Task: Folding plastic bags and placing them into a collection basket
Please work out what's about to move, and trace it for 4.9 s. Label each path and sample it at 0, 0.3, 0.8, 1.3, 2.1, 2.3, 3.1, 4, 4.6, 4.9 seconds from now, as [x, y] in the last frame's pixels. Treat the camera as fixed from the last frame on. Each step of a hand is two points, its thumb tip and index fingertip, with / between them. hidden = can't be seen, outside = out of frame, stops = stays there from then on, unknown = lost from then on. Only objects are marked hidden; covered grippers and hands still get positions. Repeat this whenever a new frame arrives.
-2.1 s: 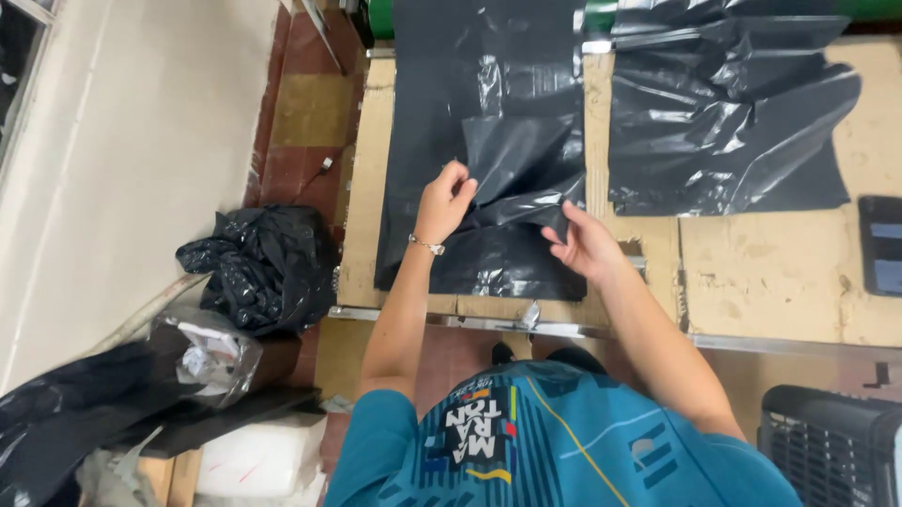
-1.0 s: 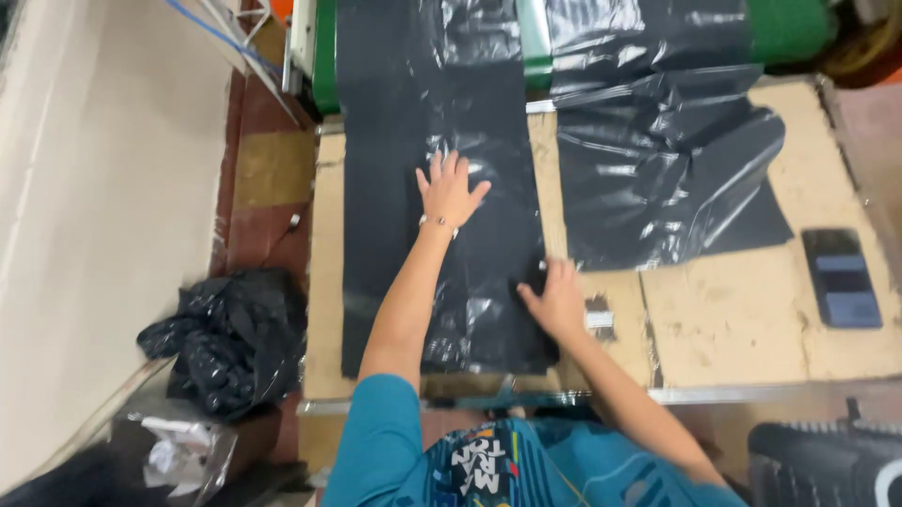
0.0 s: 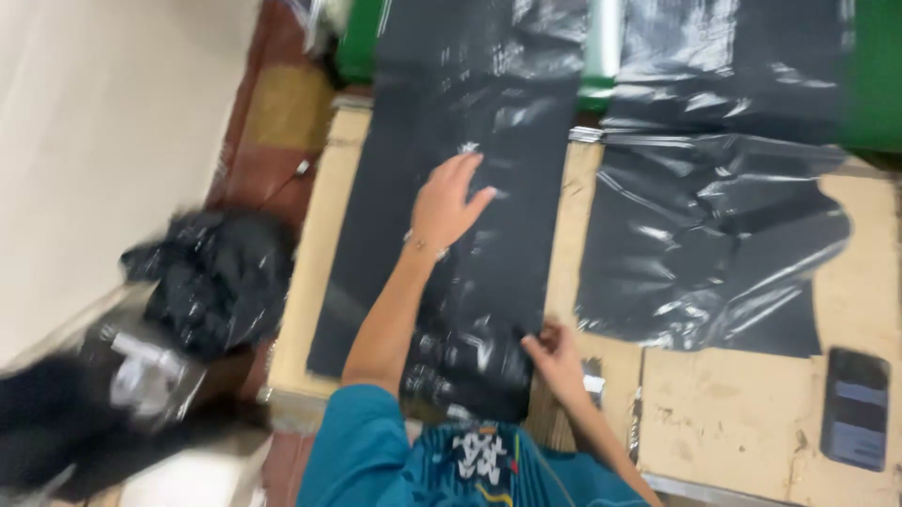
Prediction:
black plastic bag bundle: [462, 176] [457, 200] [471, 228] [445, 419] [481, 245] [476, 244] [471, 309] [458, 348] [449, 338] [436, 329]
black plastic bag bundle: [722, 169] [722, 169] [722, 169] [722, 169] [722, 169] [722, 169] [722, 169] [722, 169] [722, 169] [687, 190]
left hand: [487, 192]/[475, 158] [319, 334]/[304, 325] [314, 388]/[319, 379] outside [394, 165]/[377, 145] [441, 198]/[440, 197] [402, 265]/[379, 239] [434, 415]/[415, 414] [394, 313]/[386, 298] [541, 290]/[529, 275]
right hand: [520, 339]/[540, 327] [510, 331]/[520, 321] [560, 337]/[584, 308] [667, 486]/[666, 461] [560, 149]/[572, 108] [550, 148]/[553, 119] [507, 346]/[513, 309] [424, 435]/[428, 418] [609, 372]/[598, 374] [805, 270]/[830, 273]

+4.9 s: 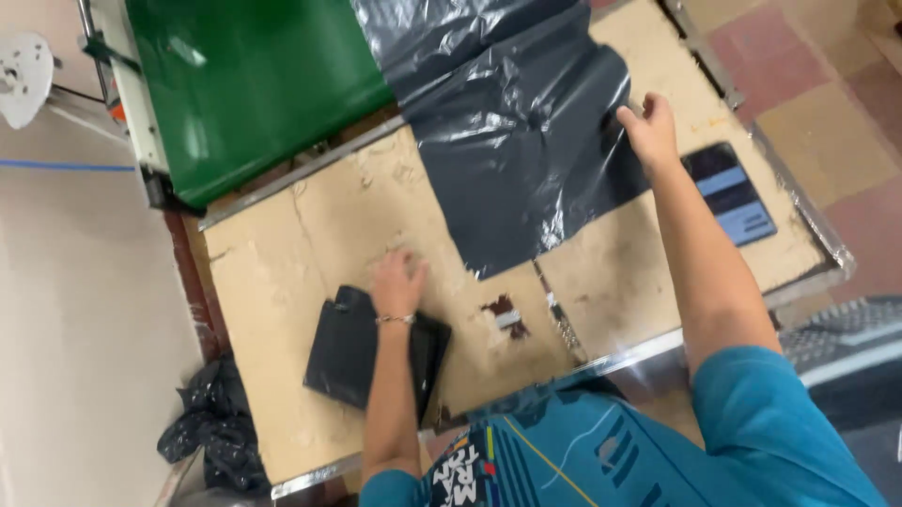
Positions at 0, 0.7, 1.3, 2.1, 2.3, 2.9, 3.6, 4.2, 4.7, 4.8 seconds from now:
black plastic bag bundle: [500, 106] [496, 106] [514, 142] [572, 355] [535, 262] [520, 195] [516, 192] [516, 206] [519, 199] [523, 201]
left hand: [422, 264]/[409, 257] [450, 249]/[445, 242] [414, 226]/[432, 227] outside/[485, 502] [460, 424]/[457, 400] [391, 161]/[383, 158] [467, 327]/[445, 338] [453, 317]/[443, 322] [451, 312]/[437, 329] [449, 311]/[444, 328]
right hand: [617, 109]/[643, 96] [574, 129]/[569, 113] [632, 168]/[633, 164] unknown

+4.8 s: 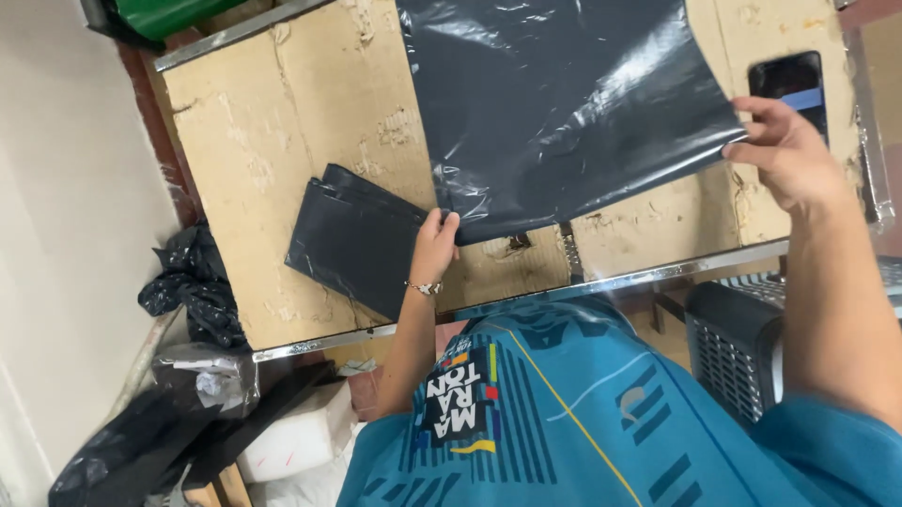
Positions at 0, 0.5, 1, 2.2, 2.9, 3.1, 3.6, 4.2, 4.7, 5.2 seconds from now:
black plastic bag bundle: [358, 241] [358, 241] [358, 241] [358, 241] [358, 241] [358, 241] [358, 241] [363, 236] [365, 220] [390, 239]
black plastic bag bundle: [561, 96] [567, 94] [559, 64] [580, 154] [588, 151] [603, 166] [659, 164] [643, 156] stops
left hand: [455, 214]/[447, 231] [488, 243]/[461, 226] [546, 226]/[531, 185] [457, 147]/[434, 123] [512, 245]/[507, 243] [567, 278]/[545, 267] [588, 134]/[572, 137] [314, 182]/[304, 175] [318, 170]/[309, 167] [359, 199]/[355, 187]
right hand: [726, 157]/[733, 105] [731, 167]/[733, 132] [664, 26]/outside [705, 197]/[716, 188] [538, 268]/[538, 214] [551, 265]/[552, 229] [687, 217]/[669, 211] [549, 241]/[554, 226] [415, 285]/[404, 262] [474, 257]/[494, 220]

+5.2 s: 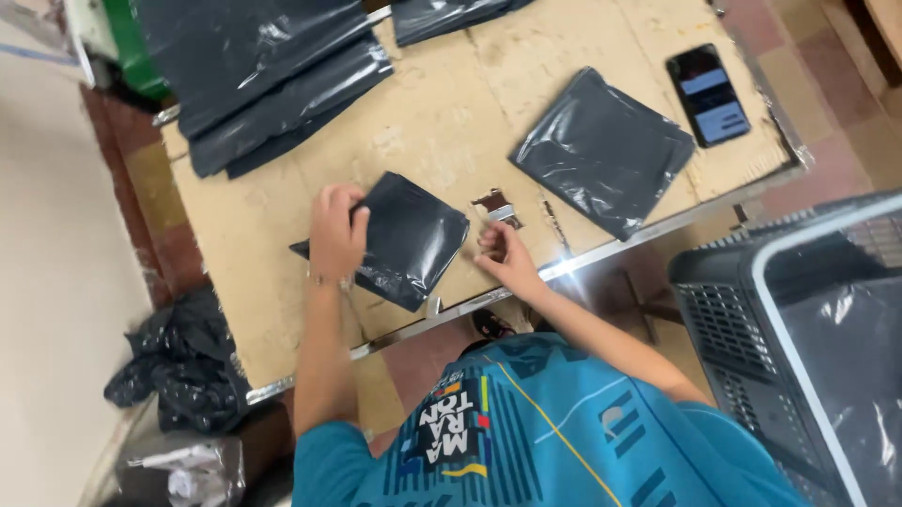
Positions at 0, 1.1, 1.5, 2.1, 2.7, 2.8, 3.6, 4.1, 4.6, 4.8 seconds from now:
black plastic bag bundle: [399, 241] [619, 136] [594, 137] [587, 255] [893, 379] outside outside hidden hidden hidden
black plastic bag bundle: [603, 152] [603, 152] [603, 152] [578, 266] [876, 381] outside outside hidden hidden hidden
black plastic bag bundle: [261, 63] [261, 63] [261, 63] [261, 63] [261, 63] [261, 63] [261, 63] [261, 63] [184, 24] [164, 25]
left hand: [368, 206]/[363, 196] [598, 130]/[580, 83] [558, 113]/[522, 90] [577, 246]/[572, 209] [852, 338]/[825, 296] [883, 382]/[849, 350] [824, 418]/[820, 399] [401, 314]/[405, 308] [316, 297]/[323, 294] [354, 238]/[361, 237]
right hand: [476, 259]/[488, 224] [575, 203]/[603, 150] [552, 219]/[574, 163] [620, 260]/[620, 214] outside outside unknown

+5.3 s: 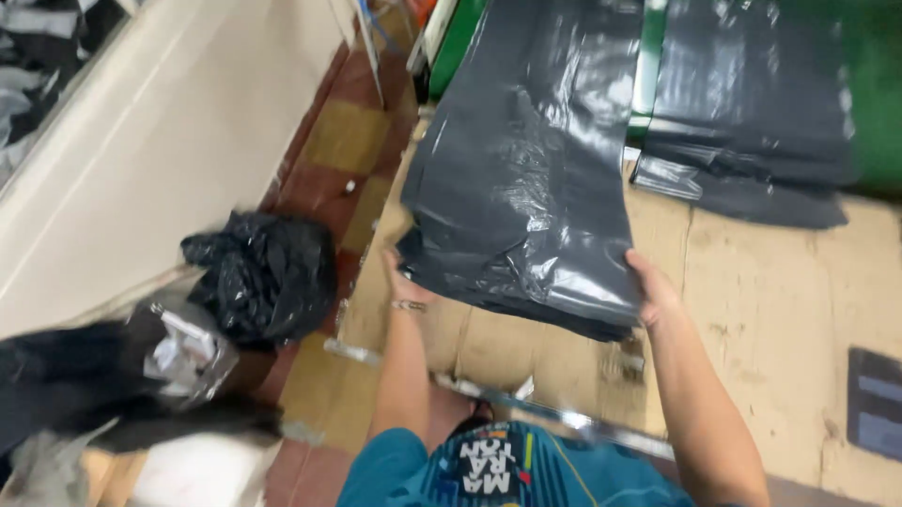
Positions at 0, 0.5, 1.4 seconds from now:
black plastic bag bundle: [528, 162] [524, 198] [519, 252]
left hand: [453, 259]/[450, 257] [418, 270]/[398, 267] [427, 296]/[407, 294]
right hand: [626, 244]/[614, 256] [581, 304]/[609, 285] [581, 355]/[602, 338]

